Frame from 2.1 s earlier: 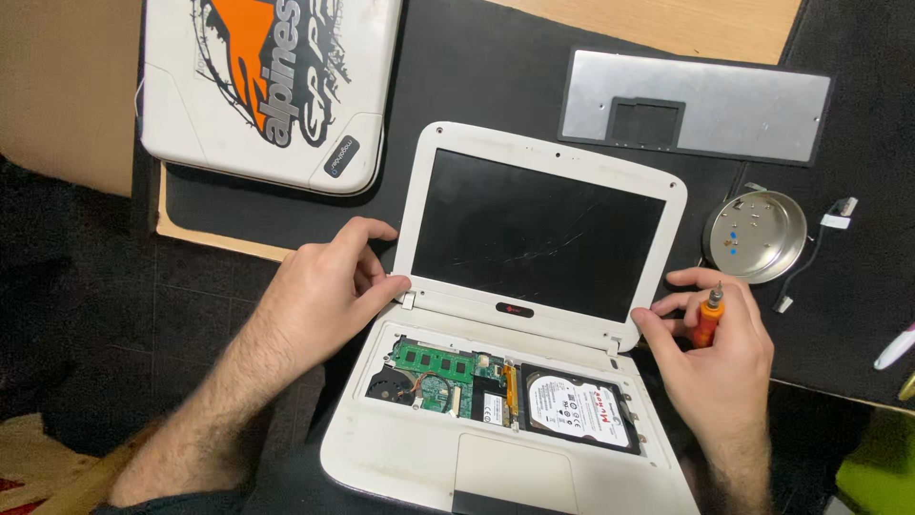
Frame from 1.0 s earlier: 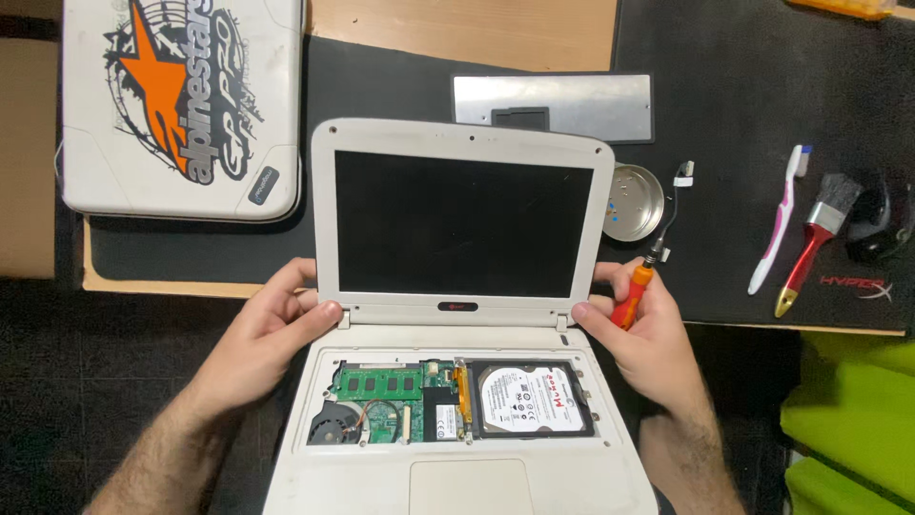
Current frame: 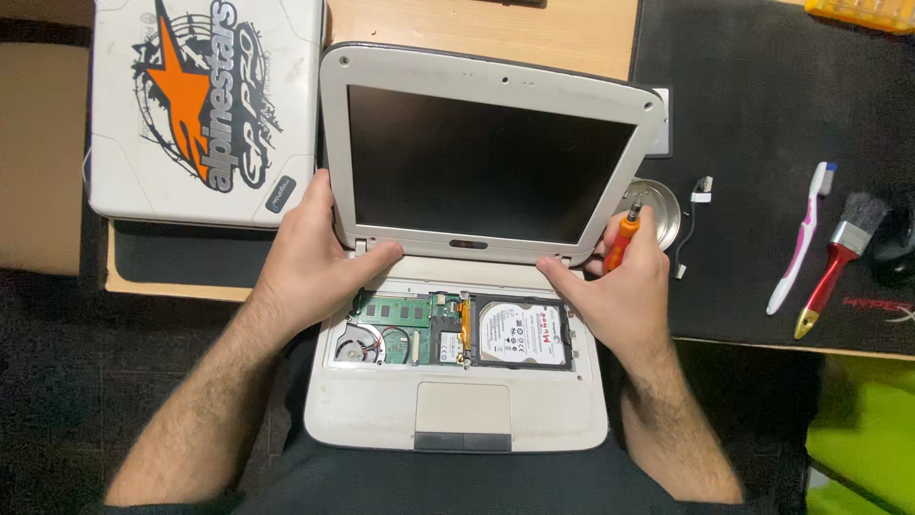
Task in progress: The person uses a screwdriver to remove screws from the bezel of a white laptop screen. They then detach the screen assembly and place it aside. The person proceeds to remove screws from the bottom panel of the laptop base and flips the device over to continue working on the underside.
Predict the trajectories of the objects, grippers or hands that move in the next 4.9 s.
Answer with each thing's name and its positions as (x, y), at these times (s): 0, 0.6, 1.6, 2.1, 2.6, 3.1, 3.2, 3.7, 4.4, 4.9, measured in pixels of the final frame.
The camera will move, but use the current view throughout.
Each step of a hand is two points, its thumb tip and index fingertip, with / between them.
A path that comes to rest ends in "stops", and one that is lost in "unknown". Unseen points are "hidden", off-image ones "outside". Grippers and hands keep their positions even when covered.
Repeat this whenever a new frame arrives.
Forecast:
orange screwdriver: (623, 236) (639, 248) (654, 228) (667, 216) (649, 217) (671, 204) (675, 201) (683, 170) (708, 139) (753, 194)
left hand: (385, 247)/(351, 195) (349, 238)/(365, 196) (349, 204)/(368, 163) (342, 209)/(357, 179) (340, 195)/(355, 156) (337, 163)/(355, 132) (338, 164)/(356, 133) (338, 117)/(355, 81) (344, 94)/(360, 59) (313, 149)/(350, 124)
right hand: (546, 263)/(611, 247) (585, 259)/(619, 253) (592, 230)/(632, 231) (615, 212)/(644, 223) (592, 213)/(629, 224) (614, 196)/(645, 210) (615, 192)/(652, 208) (618, 168)/(654, 178) (642, 136)/(680, 150) (665, 179)/(718, 205)

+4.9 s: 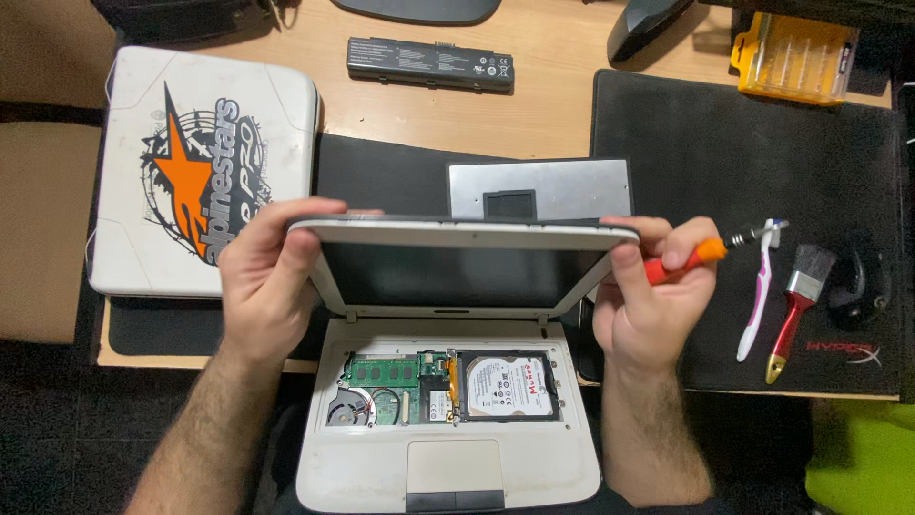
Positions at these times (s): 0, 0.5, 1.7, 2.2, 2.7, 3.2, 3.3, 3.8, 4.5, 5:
open white laptop: (452, 332) (450, 364) (442, 365) (442, 371) (455, 370) (452, 366) (453, 367) (446, 352) (449, 316) (440, 376)
orange screwdriver: (701, 255) (718, 303) (708, 298) (685, 285) (656, 279) (699, 281) (706, 283) (645, 332) (602, 320) (607, 367)
left hand: (306, 232)/(340, 207) (281, 299)/(328, 262) (353, 289)/(356, 278) (387, 287)/(381, 276) (441, 275)/(439, 273) (445, 268)/(437, 275) (443, 264)/(436, 268) (304, 293)/(348, 280) (327, 260)/(321, 215) (332, 352)/(317, 287)
right hand: (624, 243)/(673, 264) (631, 293)/(682, 310) (611, 306)/(674, 305) (553, 289)/(649, 315) (537, 285)/(630, 320) (565, 292)/(659, 300) (583, 295)/(669, 293) (588, 325)/(623, 336) (538, 330)/(578, 320) (556, 392)/(578, 374)

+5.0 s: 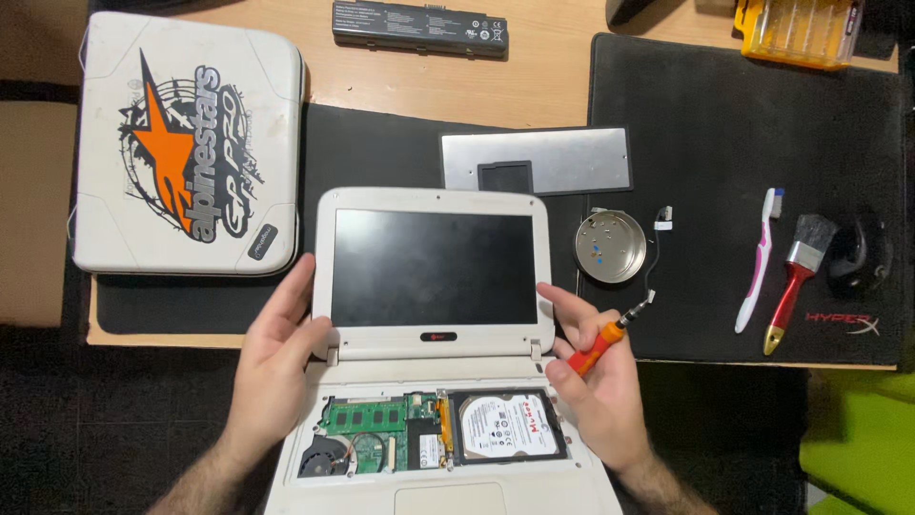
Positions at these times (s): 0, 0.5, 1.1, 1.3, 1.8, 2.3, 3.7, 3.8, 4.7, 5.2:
orange screwdriver: (608, 336) (594, 341) (589, 331) (608, 332) (697, 268) (632, 293) (724, 289) (722, 286) (674, 285) (659, 308)
round metal screw tin: (610, 245) (610, 245) (610, 245) (610, 245) (610, 245) (617, 260) (707, 245) (707, 246) stops
left hand: (328, 324)/(311, 259) (315, 332)/(312, 272) (304, 319)/(311, 285) (316, 310)/(330, 296) (324, 284)/(335, 285) stops
right hand: (555, 362)/(578, 344) (554, 355)/(570, 367) (554, 348)/(563, 350) (614, 340)/(590, 344) (689, 275)/(707, 242) (627, 300)/(635, 276) (720, 290)/(732, 283) (720, 286)/(730, 278) (669, 281)/(680, 277) (652, 300)/(660, 297)

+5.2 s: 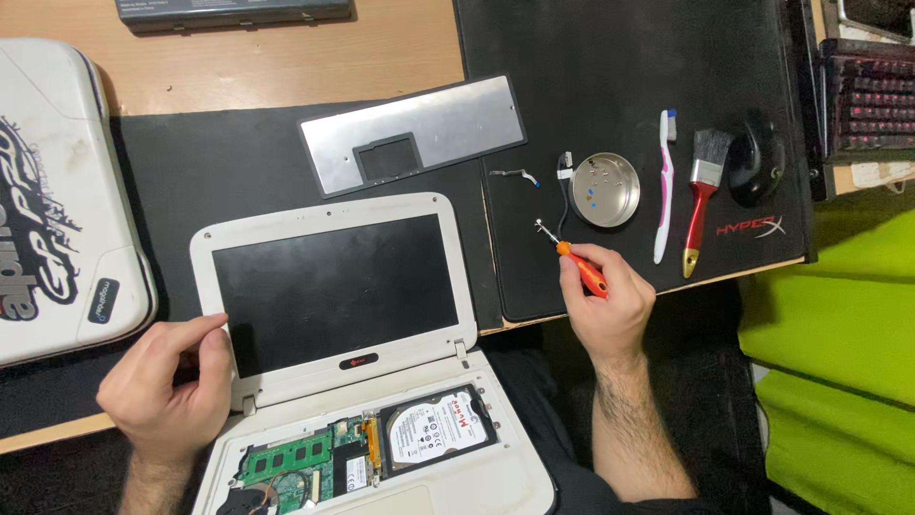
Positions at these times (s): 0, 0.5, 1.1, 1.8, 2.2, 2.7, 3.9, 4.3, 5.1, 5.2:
orange screwdriver: (576, 262) (491, 251) (340, 179) (347, 179) (360, 158) (353, 152) (479, 165) stops
left hand: (208, 323)/(220, 320) (224, 313)/(235, 308) (278, 209)/(282, 172) (287, 200)/(285, 176) (296, 188)/(284, 188) (313, 193)/(297, 191) (411, 247)/(410, 219) (414, 246)/(410, 224) (418, 250)/(409, 217) (418, 252)/(412, 214)
right hand: (568, 255)/(575, 250) (480, 244)/(482, 239) (329, 179)/(320, 171) (334, 177)/(328, 169) (343, 170)/(348, 149) (327, 161)/(338, 145) (457, 158)/(469, 160) (453, 159)/(467, 161) (452, 161)/(466, 164) (447, 164)/(460, 166)

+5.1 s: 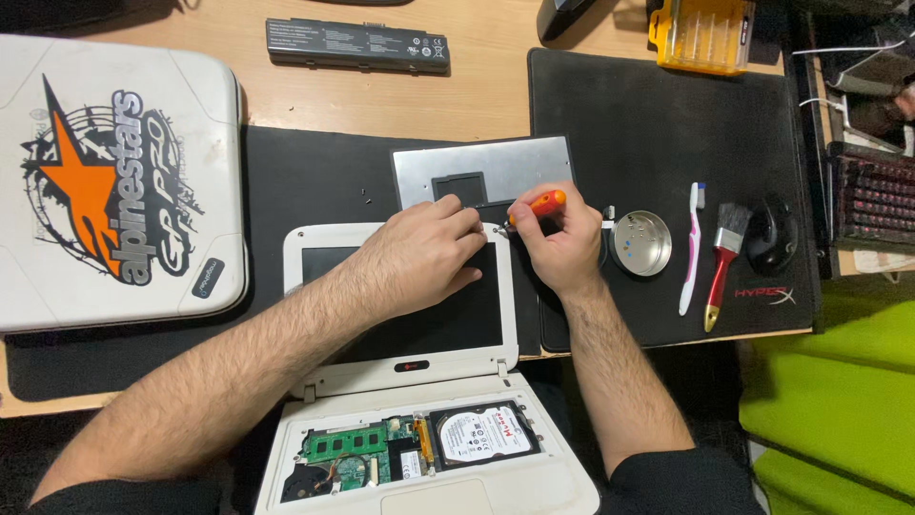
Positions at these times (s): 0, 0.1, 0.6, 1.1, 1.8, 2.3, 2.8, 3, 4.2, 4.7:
orange screwdriver: (538, 207) (538, 210) (521, 212) (527, 209) (519, 208) (533, 210) (527, 205) (518, 212) (521, 217) (532, 212)
left hand: (475, 272)/(470, 243) (475, 275)/(472, 240) (478, 279)/(479, 244) (479, 278)/(477, 242) (480, 270)/(477, 241) (517, 234)/(515, 227) (531, 238)/(524, 189) (516, 225)/(538, 167) (520, 228)/(550, 162) (526, 237)/(528, 220)
right hand: (519, 199)/(529, 203) (515, 200)/(525, 203) (519, 222)/(514, 203) (512, 216)/(521, 205) (513, 197)/(504, 181) (513, 206)/(520, 166) (508, 215)/(531, 196) (521, 206)/(523, 196) (522, 208)/(527, 209) (516, 227)/(523, 205)

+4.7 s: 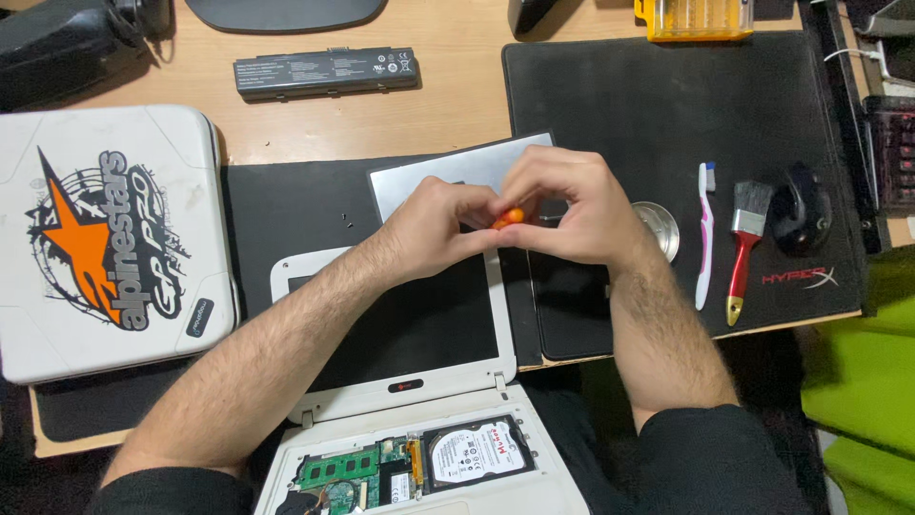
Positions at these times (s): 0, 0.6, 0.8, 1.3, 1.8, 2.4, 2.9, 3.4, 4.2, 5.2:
orange screwdriver: (509, 217) (507, 213) (496, 223) (504, 222) (505, 221) (467, 203) (377, 176) (357, 196) (305, 338) (312, 345)
left hand: (510, 242)/(512, 224) (511, 241)/(509, 221) (499, 240)/(505, 228) (502, 246)/(500, 233) (497, 244)/(502, 238) (305, 187)/(312, 176) (273, 353)/(278, 328) (293, 315)/(288, 290) (272, 401)/(270, 393) (300, 409)/(287, 407)
right hand: (488, 237)/(493, 213) (490, 226)/(498, 213) (496, 223)/(498, 220) (486, 237)/(497, 219) (481, 232)/(499, 215) (455, 209)/(457, 200) (364, 196)/(368, 174) (345, 208)/(351, 182) (301, 368)/(291, 328) (309, 371)/(296, 336)

